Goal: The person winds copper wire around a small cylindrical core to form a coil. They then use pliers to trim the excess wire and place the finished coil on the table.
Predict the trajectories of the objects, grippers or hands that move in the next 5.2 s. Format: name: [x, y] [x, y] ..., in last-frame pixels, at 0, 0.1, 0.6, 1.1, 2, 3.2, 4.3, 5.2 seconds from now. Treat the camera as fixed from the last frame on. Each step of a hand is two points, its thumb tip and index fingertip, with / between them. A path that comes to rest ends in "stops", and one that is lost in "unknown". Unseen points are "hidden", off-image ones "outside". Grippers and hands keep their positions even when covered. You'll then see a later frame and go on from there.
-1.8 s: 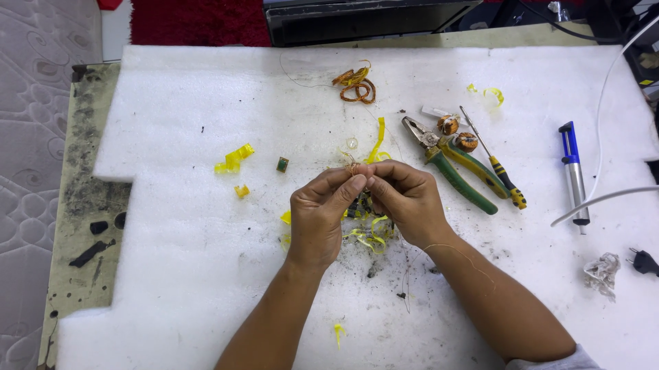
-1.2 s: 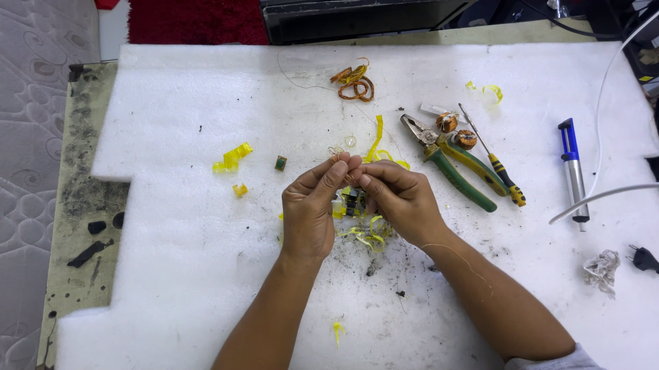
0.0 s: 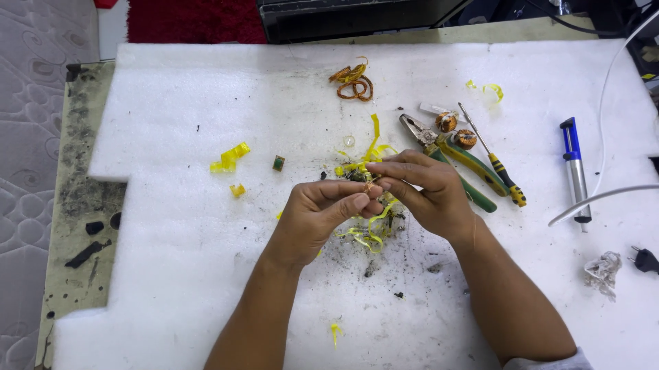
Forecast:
small copper wire coil: [369, 190] [353, 183] [312, 153] [375, 201] [365, 184] [366, 182] [333, 162] [380, 197]
left hand: [365, 198]/[378, 189] [344, 190]/[356, 178] [325, 164]/[320, 150] [368, 207]/[384, 211] [362, 193]/[372, 179] [370, 198]/[373, 178] [345, 178]/[343, 157] [376, 204]/[387, 207]
right hand: [380, 181]/[373, 165] [369, 181]/[358, 165] [344, 218]/[330, 197] [383, 196]/[385, 185] [379, 187]/[371, 178] [377, 184]/[373, 177] [360, 195]/[348, 181] [385, 186]/[375, 177]

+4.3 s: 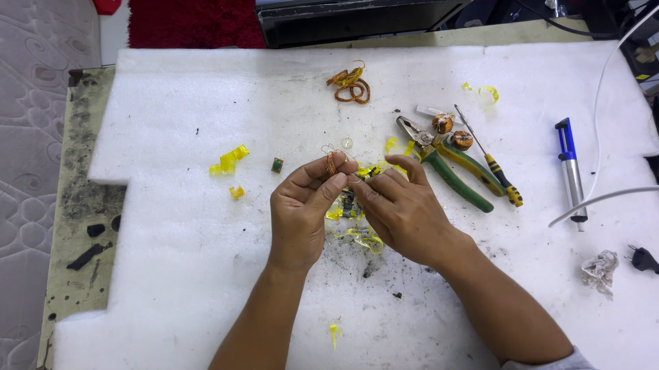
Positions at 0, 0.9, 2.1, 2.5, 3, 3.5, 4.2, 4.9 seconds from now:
small copper wire coil: [332, 163] [377, 198] [377, 173] [374, 171] [372, 173] [380, 160] [371, 167] [366, 172]
left hand: [343, 180]/[342, 159] [374, 205]/[384, 207] [390, 206]/[357, 167] [369, 182]/[366, 168] [358, 180]/[371, 179] [354, 179]/[349, 163] [369, 182]/[361, 168] [357, 183]/[332, 138]
right hand: [359, 197]/[346, 183] [383, 187]/[373, 178] [389, 165]/[389, 153] [383, 167]/[383, 154] [379, 171]/[380, 157] [392, 153]/[392, 143] [381, 163]/[381, 151] [378, 171]/[372, 159]

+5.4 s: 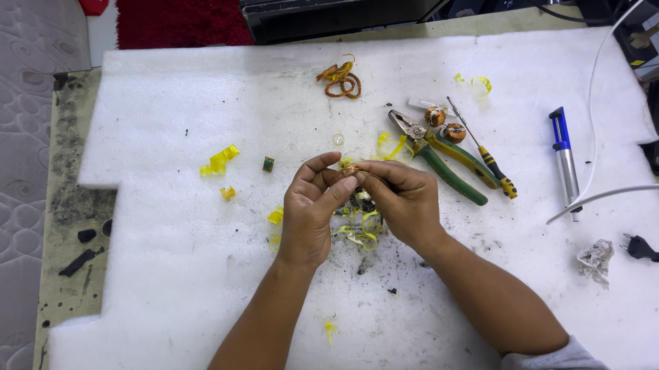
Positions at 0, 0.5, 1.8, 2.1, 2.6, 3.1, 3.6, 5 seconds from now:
small copper wire coil: [350, 170] [365, 163] [367, 169] [366, 172] [356, 176] [353, 196] [347, 186] [337, 175]
left hand: [352, 181]/[338, 154] [356, 183]/[353, 171] [358, 185]/[359, 184] [364, 190]/[365, 184] [356, 186]/[353, 167] [344, 185]/[347, 180] [337, 173]/[341, 165] [323, 169]/[325, 159]
right hand: [356, 173]/[356, 161] [380, 156]/[375, 146] [376, 164]/[371, 155] [374, 167]/[369, 157] [358, 181]/[352, 170] [361, 195]/[355, 178] [373, 168]/[365, 160] [353, 187]/[352, 167]

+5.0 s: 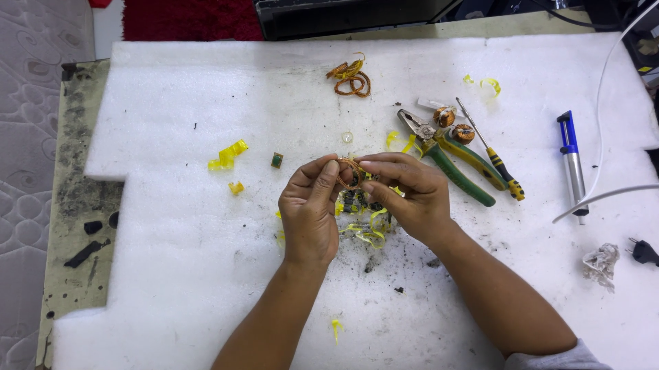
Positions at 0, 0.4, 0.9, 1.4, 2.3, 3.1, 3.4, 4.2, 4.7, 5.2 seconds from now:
small copper wire coil: [347, 173] [363, 167] [367, 183] [365, 182] [370, 176] [363, 171] [373, 174] [359, 166] [376, 181] [374, 193]
left hand: [333, 166]/[335, 157] [353, 169]/[355, 159] [365, 181]/[361, 177] [357, 181]/[350, 176] [360, 174]/[370, 167] [357, 175]/[360, 175] [368, 176]/[368, 169] [357, 169]/[357, 162] [367, 181]/[373, 176] [365, 185]/[372, 162]
right hand: [363, 184]/[364, 165] [374, 169]/[376, 159] [371, 179]/[371, 167] [375, 179]/[372, 171] [369, 183]/[367, 182] [365, 176]/[366, 172] [369, 181]/[377, 182] [369, 180]/[371, 181] [382, 165]/[380, 167] [370, 170]/[368, 170]

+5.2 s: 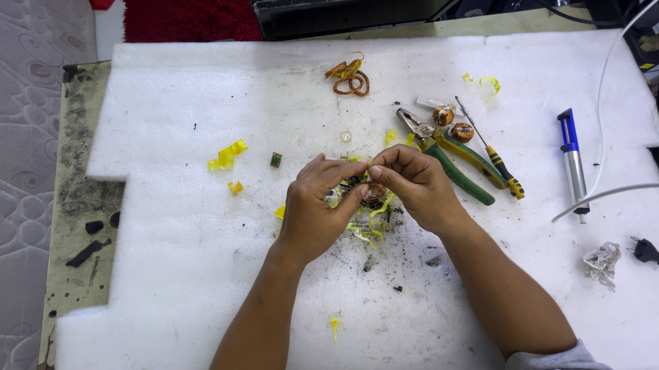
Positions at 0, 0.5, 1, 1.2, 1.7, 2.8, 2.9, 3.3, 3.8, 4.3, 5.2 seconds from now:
small copper wire coil: [373, 192] [362, 181] [354, 179] [352, 178] [363, 174] [363, 180] [362, 180] [366, 183] [372, 180] [362, 180] [352, 172]
left hand: [364, 185]/[370, 162] [355, 176]/[357, 158] [351, 172]/[353, 165] [350, 171]/[353, 165] [360, 181]/[348, 152] [358, 183]/[360, 176] [354, 181]/[357, 177] [357, 182]/[358, 181] [362, 180]/[365, 178] [352, 173]/[352, 170] [351, 167]/[346, 158]
right hand: [369, 169]/[367, 170] [361, 183]/[356, 182] [360, 192]/[353, 183] [357, 188]/[358, 169] [370, 175]/[372, 175] [372, 173]/[372, 170] [370, 178]/[370, 172] [376, 172]/[372, 163] [376, 171]/[383, 157] [366, 182]/[370, 172] [355, 179]/[354, 170]

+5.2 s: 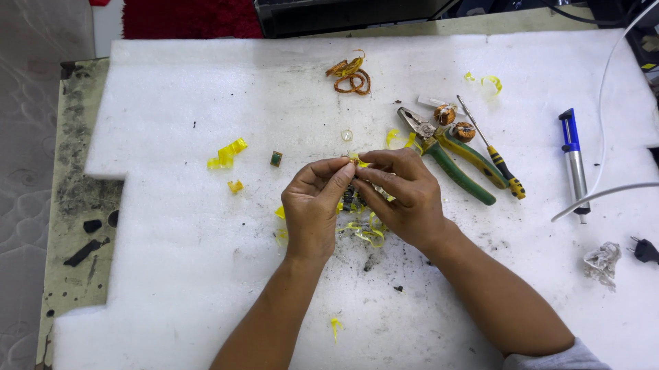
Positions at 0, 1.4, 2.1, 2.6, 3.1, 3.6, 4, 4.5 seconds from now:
small copper wire coil: [353, 171] [364, 176] [373, 182] [361, 175] [361, 171] [368, 183] [364, 188] [373, 193]
left hand: [351, 165]/[347, 156] [367, 181]/[365, 168] [369, 181]/[373, 175] [357, 171]/[357, 167] [365, 175]/[358, 163] [365, 178]/[361, 162] [359, 173]/[354, 165] [364, 176]/[362, 173]
right hand: [356, 178]/[355, 169] [372, 168]/[371, 165] [368, 175]/[363, 180] [356, 186]/[350, 171] [367, 169]/[377, 150] [368, 191]/[366, 165] [368, 175]/[366, 168] [374, 170]/[371, 174]

